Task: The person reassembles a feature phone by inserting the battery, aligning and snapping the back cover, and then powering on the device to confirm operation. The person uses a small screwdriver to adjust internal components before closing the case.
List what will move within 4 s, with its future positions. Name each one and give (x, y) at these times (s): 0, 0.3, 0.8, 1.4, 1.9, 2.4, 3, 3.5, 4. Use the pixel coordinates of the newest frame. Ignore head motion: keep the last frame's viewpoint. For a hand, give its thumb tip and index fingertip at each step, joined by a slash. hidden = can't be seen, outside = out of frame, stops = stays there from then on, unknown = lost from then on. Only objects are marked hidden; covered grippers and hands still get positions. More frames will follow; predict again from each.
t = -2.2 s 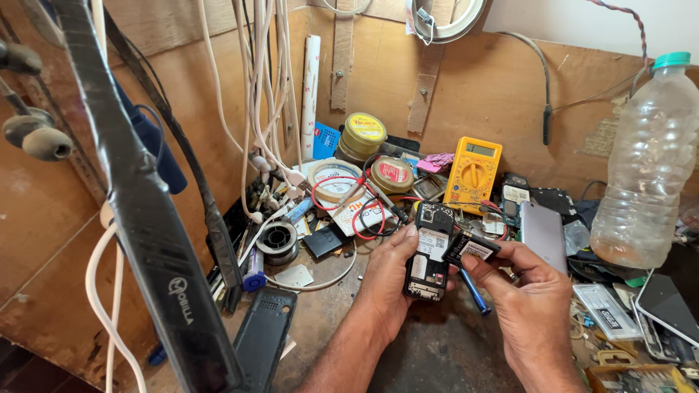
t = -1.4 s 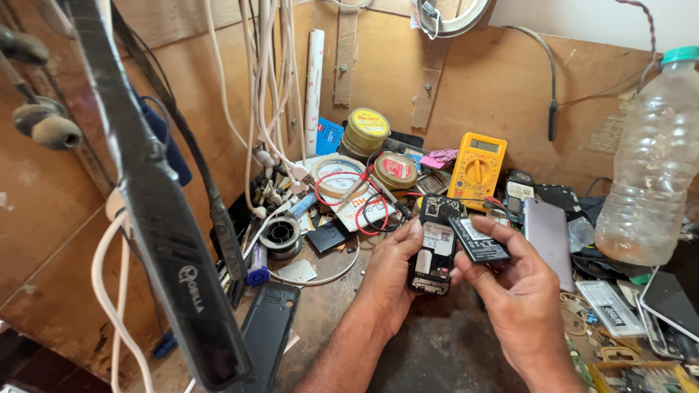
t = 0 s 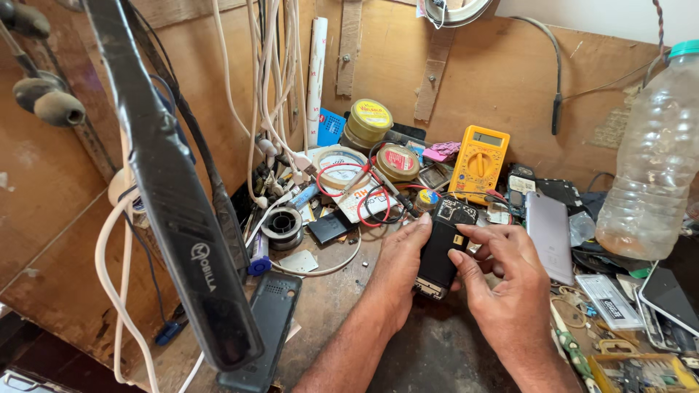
right hand: (454, 255)/(460, 229) (448, 259)/(458, 227) (429, 276)/(461, 233) (440, 263)/(472, 232) (436, 265)/(464, 234) (435, 267)/(474, 236) (445, 267)/(465, 236) (442, 267)/(460, 233) (480, 239)/(460, 241)

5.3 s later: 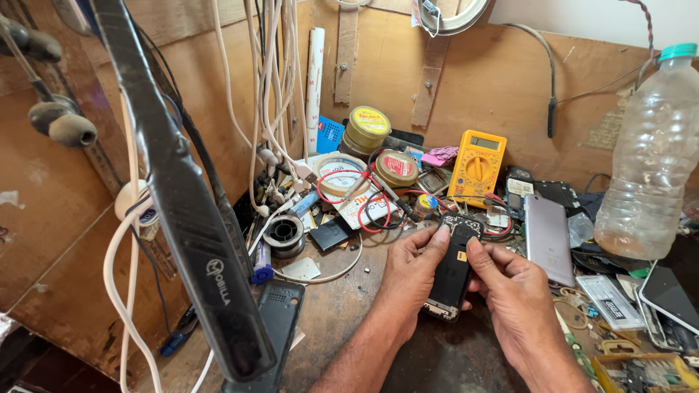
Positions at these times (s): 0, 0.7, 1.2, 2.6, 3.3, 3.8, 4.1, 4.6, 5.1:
black feature phone: (452, 267) (455, 267) (439, 254) (442, 253) (456, 257) (459, 263) (460, 266) (455, 272) (452, 272)
black phone battery: (450, 274) (453, 273) (439, 258) (443, 258) (454, 263) (458, 269) (459, 272) (454, 278) (451, 278)
left hand: (446, 228)/(464, 243) (446, 225)/(462, 241) (422, 212)/(443, 222) (426, 216)/(447, 227) (441, 227)/(460, 231) (445, 224)/(462, 238) (450, 229)/(453, 236) (445, 229)/(453, 251) (442, 226)/(453, 255)
right hand: (475, 246)/(460, 257) (478, 247)/(464, 253) (497, 236)/(472, 238) (484, 242)/(477, 240) (483, 245)/(482, 236) (480, 247)/(489, 243) (482, 241)/(491, 244) (480, 248)/(487, 250) (477, 250)/(483, 249)

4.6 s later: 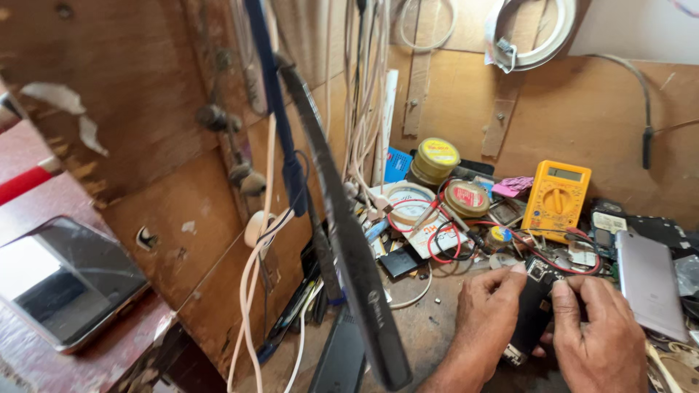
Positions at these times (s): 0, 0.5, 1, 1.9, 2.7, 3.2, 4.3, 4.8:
black feature phone: (531, 311) (528, 310) (527, 311) (529, 310) (526, 304) (519, 298) stops
black phone battery: (530, 318) (527, 317) (526, 318) (528, 318) (525, 313) (521, 307) (525, 304) (520, 297)
black phone back cover: (340, 355) (340, 355) (340, 355) (340, 355) (340, 355) (340, 355) (374, 335) (592, 305)
left hand: (520, 264)/(529, 288) (516, 261)/(529, 292) (509, 259)/(533, 288) (502, 256)/(532, 278) (523, 267)/(539, 275) (534, 277)/(532, 270) (530, 260)/(532, 272) (486, 251)/(519, 265)
right hand: (561, 287)/(570, 290) (558, 289)/(565, 289) (561, 286)/(564, 292) (563, 284)/(563, 293) (587, 281)/(582, 288) (585, 278)/(590, 288) (379, 297)/(397, 287) (600, 281)/(583, 270)

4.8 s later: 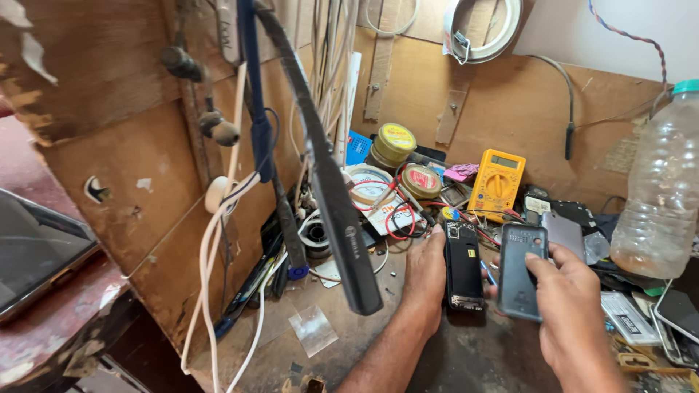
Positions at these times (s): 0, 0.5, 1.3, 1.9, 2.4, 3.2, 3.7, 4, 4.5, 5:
black feature phone: (463, 267) (464, 270) (463, 274) (484, 284) (496, 285) (505, 275) (489, 272) (470, 256) (457, 256) (463, 248)
black phone back cover: (523, 272) (487, 264) (473, 272) (490, 283) (501, 285) (510, 276) (494, 271) (475, 257) (462, 257) (470, 248)
left hand: (437, 230)/(464, 243) (444, 237)/(465, 248) (465, 246)/(470, 247) (494, 280)/(487, 242) (508, 288)/(496, 227) (502, 266)/(503, 239) (480, 242)/(485, 230) (440, 221)/(447, 215) (416, 216)/(425, 217) (446, 221)/(446, 214)
right hand: (529, 254)/(516, 246) (489, 257)/(503, 237) (441, 310)/(480, 236) (524, 257)/(510, 246) (536, 258)/(522, 253) (528, 271)/(538, 251) (503, 272)/(512, 251) (485, 277)/(491, 261) (483, 276)/(478, 263) (500, 266)/(486, 259)

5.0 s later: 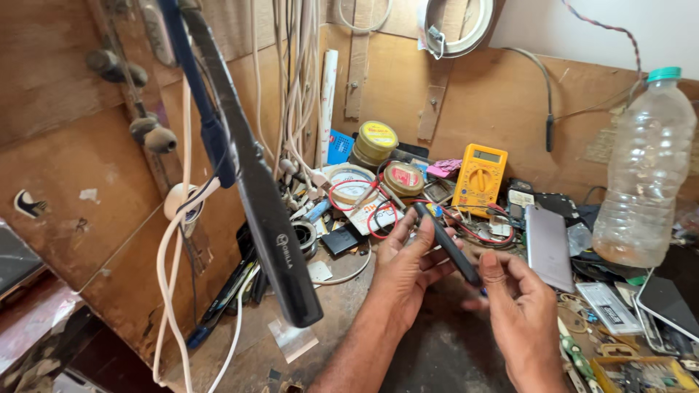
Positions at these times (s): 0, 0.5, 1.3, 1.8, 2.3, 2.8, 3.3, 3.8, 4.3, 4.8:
black feature phone: (447, 245) (440, 242) (434, 248) (431, 261) (436, 262) (439, 262) (439, 262) (432, 255) (432, 249) (450, 250)
black phone back cover: (449, 245) (442, 242) (437, 249) (431, 261) (436, 262) (439, 262) (439, 262) (432, 255) (430, 250) hidden
left hand: (428, 218)/(430, 210) (427, 223)/(426, 213) (411, 223)/(426, 226) (404, 227)/(438, 230) (414, 224)/(445, 229) (420, 224)/(446, 227) (421, 224)/(447, 228) (408, 227)/(443, 230) (425, 220)/(434, 225) (422, 230)/(443, 221)
right hand: (484, 260)/(470, 255) (460, 272)/(460, 247) (468, 266)/(474, 240) (477, 263)/(463, 261) (467, 269)/(468, 264) (468, 269)/(470, 266) (467, 269)/(471, 267) (464, 268)/(471, 264) (438, 287)/(450, 265) (476, 279)/(468, 267)

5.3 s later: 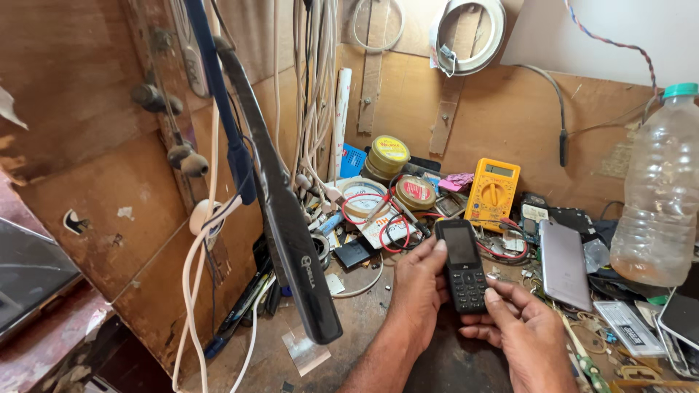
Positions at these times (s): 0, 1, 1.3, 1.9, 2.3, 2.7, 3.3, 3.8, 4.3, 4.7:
black feature phone: (463, 266) (453, 283) (451, 284) (447, 286) (447, 287) (447, 277) (450, 259) (455, 266) (460, 266) (461, 267)
left hand: (442, 246)/(455, 238) (417, 233)/(433, 263) (416, 237)/(435, 265) (413, 236)/(436, 264) (413, 235)/(438, 262) (421, 235)/(443, 244) (462, 261)/(451, 231) (467, 282)/(454, 241) (471, 287)/(463, 239) (472, 288)/(467, 241)
right hand: (489, 296)/(480, 284) (489, 289)/(476, 289) (488, 289)/(474, 289) (484, 289)/(468, 292) (484, 288)/(469, 292) (493, 285)/(479, 288) (505, 279)/(484, 280) (498, 281)/(478, 289) stops

